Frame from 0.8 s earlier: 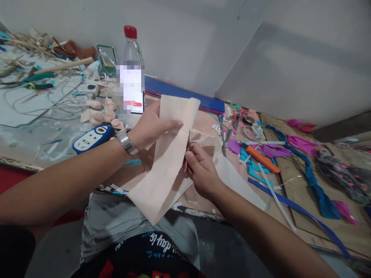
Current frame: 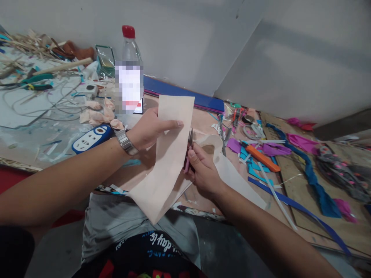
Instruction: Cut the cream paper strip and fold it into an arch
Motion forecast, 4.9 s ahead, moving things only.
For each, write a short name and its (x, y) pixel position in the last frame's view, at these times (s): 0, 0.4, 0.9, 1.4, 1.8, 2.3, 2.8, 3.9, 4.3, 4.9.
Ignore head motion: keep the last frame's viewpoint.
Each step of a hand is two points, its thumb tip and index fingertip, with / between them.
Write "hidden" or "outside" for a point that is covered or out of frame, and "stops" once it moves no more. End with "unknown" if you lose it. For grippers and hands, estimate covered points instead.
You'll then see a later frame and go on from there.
left hand: (186, 124)/(182, 113) (186, 120)/(184, 114) (186, 124)/(184, 117) (185, 125)/(184, 118) (185, 126)/(183, 121) (187, 129)/(185, 122) (188, 127)/(185, 122) (188, 126)/(184, 124) (185, 130)/(182, 124) (186, 134)/(182, 123)
right hand: (187, 149)/(181, 152) (187, 150)/(180, 154) (186, 150)/(180, 153) (187, 148)/(181, 153) (187, 148)/(180, 151) (187, 148)/(180, 149) (187, 148)/(180, 150) (184, 153)/(174, 148) stops

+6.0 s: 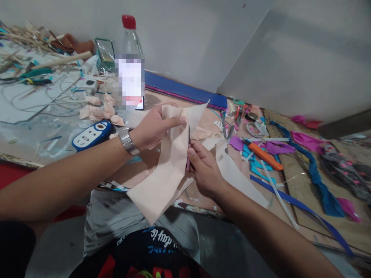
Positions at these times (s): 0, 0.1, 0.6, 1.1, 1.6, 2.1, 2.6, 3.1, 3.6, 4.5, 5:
folded cream paper strip: (172, 163) (171, 163) (171, 164) (172, 164) (173, 168) (174, 168) (174, 169) stops
left hand: (192, 119)/(175, 118) (193, 120)/(176, 119) (190, 120)/(179, 99) (183, 123)/(183, 119) (173, 128)/(192, 120) (172, 135)/(193, 126) (169, 134)/(193, 124) (177, 133)/(195, 119) (182, 130)/(192, 116) (184, 123)/(185, 115) (183, 132)/(188, 125)
right hand: (186, 148)/(178, 143) (186, 148)/(178, 143) (185, 148)/(179, 145) (183, 151)/(179, 152) (187, 151)/(176, 147) (185, 151)/(178, 156) (184, 151)/(176, 153) (186, 149)/(177, 153) (189, 147)/(180, 150) (189, 150)/(178, 148) (188, 149)/(180, 153)

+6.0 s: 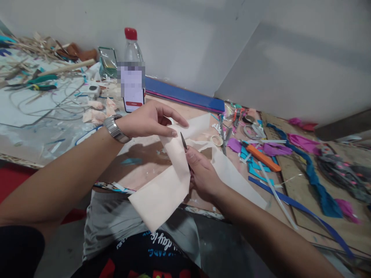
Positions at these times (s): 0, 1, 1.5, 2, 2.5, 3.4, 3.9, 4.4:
folded cream paper strip: (177, 171) (177, 172) (179, 173) (179, 173) (180, 173) (178, 173) (237, 69) (219, 81)
pink-handled thread snips: (186, 151) (186, 151) (187, 150) (189, 149) (188, 149) (191, 147) (281, 42) (240, 83)
left hand: (177, 136)/(187, 126) (179, 140)/(190, 130) (180, 144)/(192, 133) (179, 144)/(192, 129) (180, 145)/(194, 131) (186, 140)/(200, 110) (169, 116)/(163, 121) (129, 94)/(115, 93)
right hand: (185, 149)/(179, 160) (185, 149)/(182, 160) (185, 148)/(182, 159) (187, 147)/(179, 153) (186, 147)/(181, 157) (178, 153)/(176, 150) (299, 25)/(291, 39) unknown

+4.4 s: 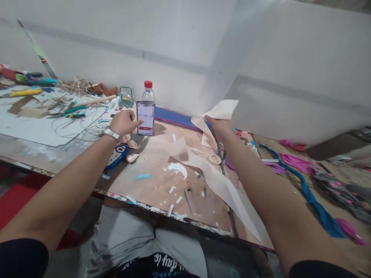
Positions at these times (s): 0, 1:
folded cream paper strip: (211, 114) (191, 126)
pink-handled thread snips: (226, 117) (197, 146)
left hand: (142, 121)/(132, 121) (177, 165)/(173, 153)

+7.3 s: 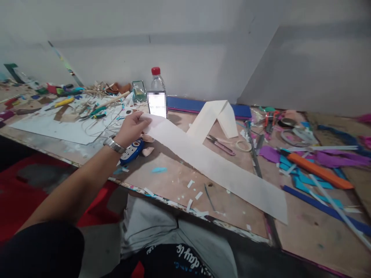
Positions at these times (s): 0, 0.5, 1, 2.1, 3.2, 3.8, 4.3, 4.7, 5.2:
long flat pale paper strip: (212, 164) (201, 161) (175, 145) (164, 143) (161, 143) (161, 143) (157, 144) (156, 146) (154, 148)
left hand: (150, 121)/(148, 123) (144, 120)/(142, 120) (122, 115)/(122, 115) (205, 159)/(201, 160) (204, 164)/(212, 156) (204, 172)/(209, 160) (202, 172)/(209, 158) (203, 172)/(212, 156) (203, 173)/(211, 160)

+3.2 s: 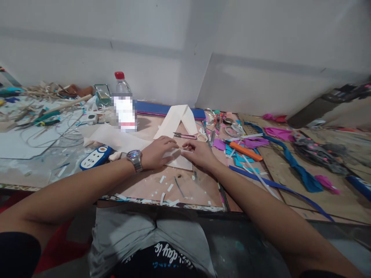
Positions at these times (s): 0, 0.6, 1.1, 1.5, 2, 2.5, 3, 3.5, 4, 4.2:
long flat pale paper strip: (132, 144) (132, 143) (129, 145) (127, 148) (126, 150) stops
left hand: (174, 157)/(180, 149) (175, 165)/(178, 154) (173, 165)/(178, 152) (174, 165)/(180, 150) (174, 165)/(180, 153) (174, 163)/(179, 156) (171, 164)/(179, 155) (173, 162)/(176, 156) (172, 165)/(180, 157) (172, 165)/(179, 152)

